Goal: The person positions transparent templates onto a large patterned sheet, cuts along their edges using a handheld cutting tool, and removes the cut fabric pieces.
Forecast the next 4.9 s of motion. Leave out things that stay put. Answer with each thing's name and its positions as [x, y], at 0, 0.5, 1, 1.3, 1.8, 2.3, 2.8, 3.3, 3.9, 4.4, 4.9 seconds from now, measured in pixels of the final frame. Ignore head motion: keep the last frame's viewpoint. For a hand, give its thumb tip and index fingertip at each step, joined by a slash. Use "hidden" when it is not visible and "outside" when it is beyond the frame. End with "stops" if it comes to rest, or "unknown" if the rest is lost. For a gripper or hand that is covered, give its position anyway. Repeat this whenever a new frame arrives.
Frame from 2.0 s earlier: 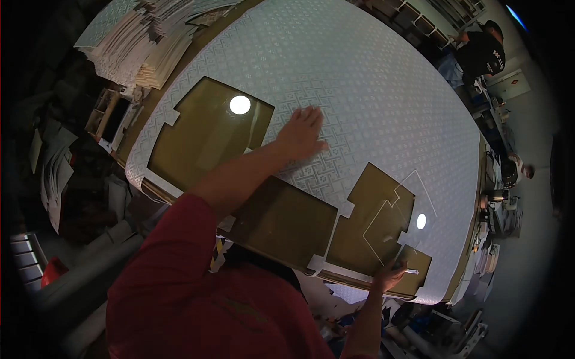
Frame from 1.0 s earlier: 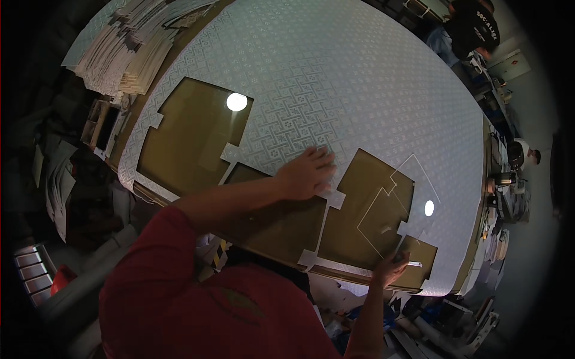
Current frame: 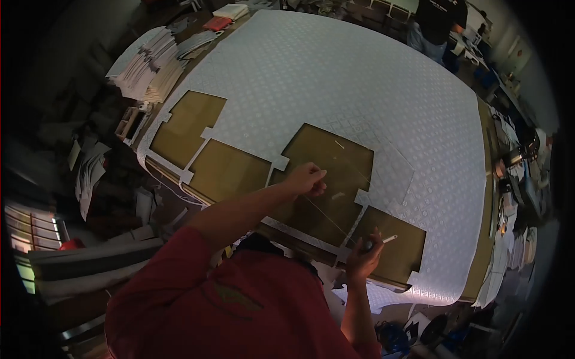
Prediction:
transparent plastic template: [361, 178] [265, 117] [267, 108] [267, 106] [259, 109] [259, 111] [252, 113] [254, 116] [263, 117] [259, 115] [254, 116]
handheld cutting knife: [382, 242] [363, 232] [364, 230] [371, 238] [399, 207] [408, 194] [408, 201] [410, 205] [407, 206] stops
large white patterned sheet: [337, 103] [337, 103] [337, 103] [337, 103] [340, 101] [325, 98] [322, 94] [337, 104] [368, 114] [353, 111] [322, 100]
left hand: [324, 170]/[319, 175] [237, 104]/[238, 110] [230, 116]/[223, 105] [225, 142]/[217, 126] [230, 139]/[232, 143] [247, 133]/[255, 139] [244, 140]/[251, 150] [240, 149]/[245, 156] [235, 152]/[240, 160] [230, 154]/[233, 166] [240, 164]/[241, 177]
right hand: [361, 240]/[372, 234] [345, 229]/[351, 222] [345, 229]/[352, 223] [357, 232]/[362, 233] [389, 220]/[390, 212] [396, 205]/[397, 199] [398, 212]/[398, 206] [399, 219]/[400, 214] [392, 221]/[395, 212] [393, 222]/[394, 212] [393, 226]/[394, 211]

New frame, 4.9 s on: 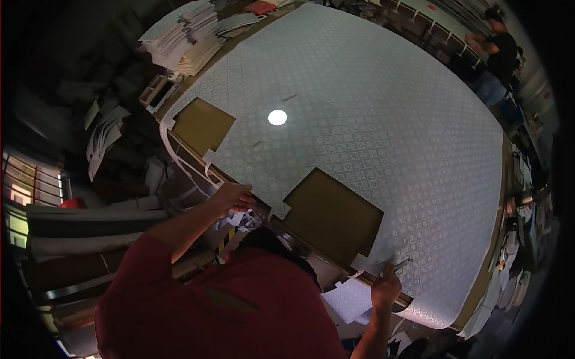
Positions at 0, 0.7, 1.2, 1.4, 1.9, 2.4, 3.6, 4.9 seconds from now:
transparent plastic template: [274, 135] [263, 125] [268, 128] [273, 130] [271, 136] [268, 138] stops
handheld cutting knife: [400, 265] [365, 269] [303, 190] [304, 186] [298, 194] [296, 203] stops
large white patterned sheet: [350, 130] [288, 103] stops
left hand: [251, 186]/[250, 197] [225, 143]/[228, 141] [259, 116]/[264, 99] [261, 118]/[267, 101] [254, 123]/[263, 108] [252, 123]/[261, 108] [251, 130]/[263, 108] [252, 130]/[263, 109]
right hand: [382, 277]/[388, 264] [348, 268]/[357, 262] [281, 192]/[290, 181] [277, 188]/[290, 175] [273, 193]/[285, 185] [273, 201]/[285, 194] [271, 200]/[286, 192] [276, 201]/[288, 192]

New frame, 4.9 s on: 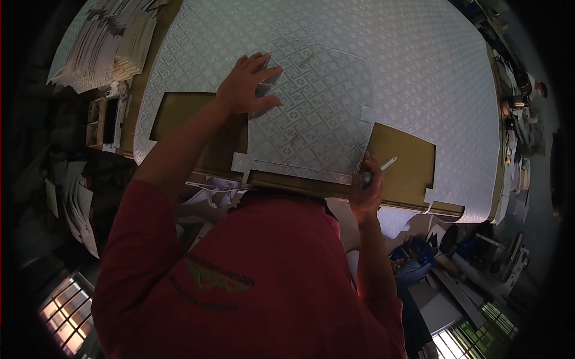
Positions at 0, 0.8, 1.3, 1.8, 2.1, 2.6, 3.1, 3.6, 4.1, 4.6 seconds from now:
right hand: [350, 175]/[366, 162] [338, 176]/[352, 165] stops

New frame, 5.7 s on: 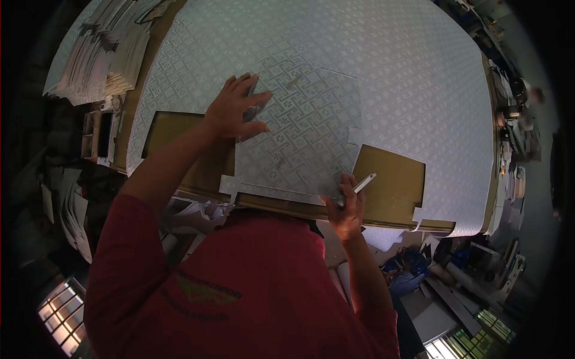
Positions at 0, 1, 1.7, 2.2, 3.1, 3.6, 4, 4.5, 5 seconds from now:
transparent plastic template: [298, 130] [293, 130] [307, 138] [305, 140] [304, 138] [304, 135] [307, 138] [303, 135] [300, 135]
handheld cutting knife: [359, 187] [357, 187] [369, 213] [360, 208] [338, 205] [266, 205] [333, 208] [356, 220] [353, 212]
left hand: [264, 129]/[267, 95] [296, 183]/[314, 121] [292, 181]/[317, 119] [294, 181]/[316, 119] [295, 183]/[317, 120] [296, 182]/[317, 119] [293, 182]/[317, 120] [292, 177]/[318, 118] [297, 182]/[327, 123]
right hand: [325, 197]/[341, 185] [325, 196]/[339, 184] [358, 222]/[362, 215] [359, 211]/[359, 206] [336, 208]/[335, 204] [262, 207]/[259, 202] [329, 212]/[330, 206] [353, 219]/[356, 215] [353, 210]/[356, 209]

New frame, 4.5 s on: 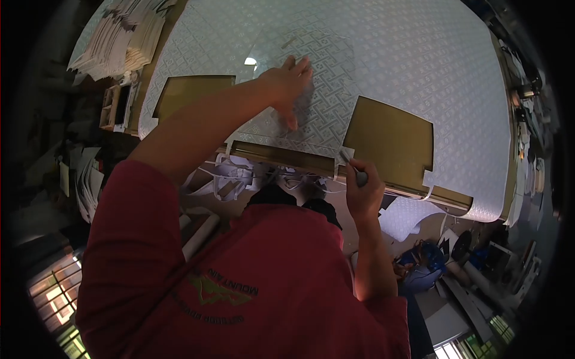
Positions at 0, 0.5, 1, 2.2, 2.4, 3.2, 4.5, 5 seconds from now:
handheld cutting knife: [352, 167] [349, 160] [344, 164] [373, 94] [366, 94] [354, 101] [378, 82] [374, 77]
left hand: [286, 126]/[310, 70] [291, 129]/[320, 74] stops
right hand: [348, 166]/[353, 163] [349, 156]/[352, 157] [338, 161]/[344, 162] [372, 97]/[373, 94] [362, 98]/[363, 95] [351, 99]/[355, 97] [376, 84]/[377, 80] [375, 82]/[373, 76]

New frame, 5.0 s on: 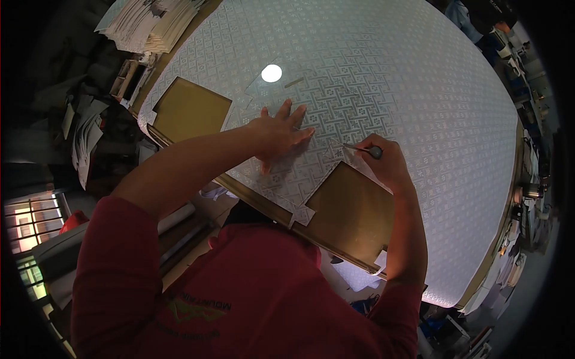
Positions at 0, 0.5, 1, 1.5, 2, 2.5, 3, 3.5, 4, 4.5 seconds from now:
transparent plastic template: [292, 133] [292, 130] [292, 129] [282, 128] [284, 122] [285, 126] [291, 123] [296, 121] [281, 122] [285, 119]
handheld cutting knife: [363, 149] [355, 148] [362, 161] [358, 153] [355, 157] [369, 111] [376, 103] [354, 82] [292, 54] [286, 41]
left hand: [261, 172]/[312, 131] [262, 171]/[312, 131] [261, 173]/[311, 131] [260, 172]/[311, 129] [260, 170]/[310, 129] [261, 171]/[310, 130] [260, 170]/[310, 130] [261, 169]/[310, 131] [305, 141]/[313, 133] [305, 142]/[312, 128]
right hand: [361, 154]/[362, 148] [351, 152]/[353, 148] [358, 161]/[360, 157] [355, 149]/[358, 149] [350, 150]/[355, 152] [362, 108]/[367, 108] [371, 105]/[373, 101] [350, 85]/[352, 81] [291, 57]/[290, 53] [287, 47]/[286, 44]

